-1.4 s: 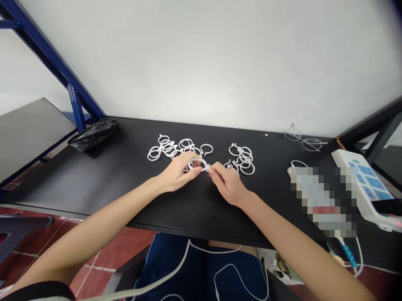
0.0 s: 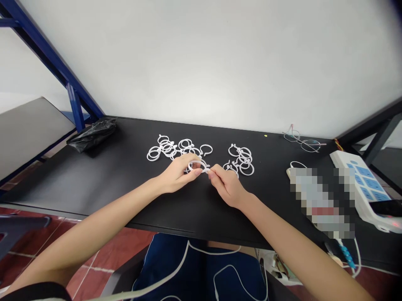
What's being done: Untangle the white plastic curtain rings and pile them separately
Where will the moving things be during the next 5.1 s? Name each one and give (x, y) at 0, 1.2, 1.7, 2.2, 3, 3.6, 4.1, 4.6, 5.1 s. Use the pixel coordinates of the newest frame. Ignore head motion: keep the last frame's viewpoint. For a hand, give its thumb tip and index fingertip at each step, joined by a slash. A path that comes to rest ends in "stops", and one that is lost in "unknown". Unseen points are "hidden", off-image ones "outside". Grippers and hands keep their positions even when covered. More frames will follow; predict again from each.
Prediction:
white plastic curtain ring: hidden hidden (220, 161) (214, 157) (211, 159) (210, 158) (219, 156) (220, 153) (221, 152)
left hand: (203, 168)/(200, 171) (202, 168)/(204, 153) (199, 166)/(201, 155) (199, 166)/(201, 155) (206, 175)/(210, 166) (205, 171)/(197, 171) (203, 165)/(199, 163) (198, 155)/(200, 168) (196, 157)/(201, 169)
right hand: (210, 174)/(213, 182) (221, 159)/(222, 166) (214, 169)/(211, 169) (224, 160)/(216, 164) (217, 167)/(212, 166) (213, 169)/(215, 161) (221, 160)/(222, 156) (227, 156)/(226, 153) (227, 157)/(225, 153)

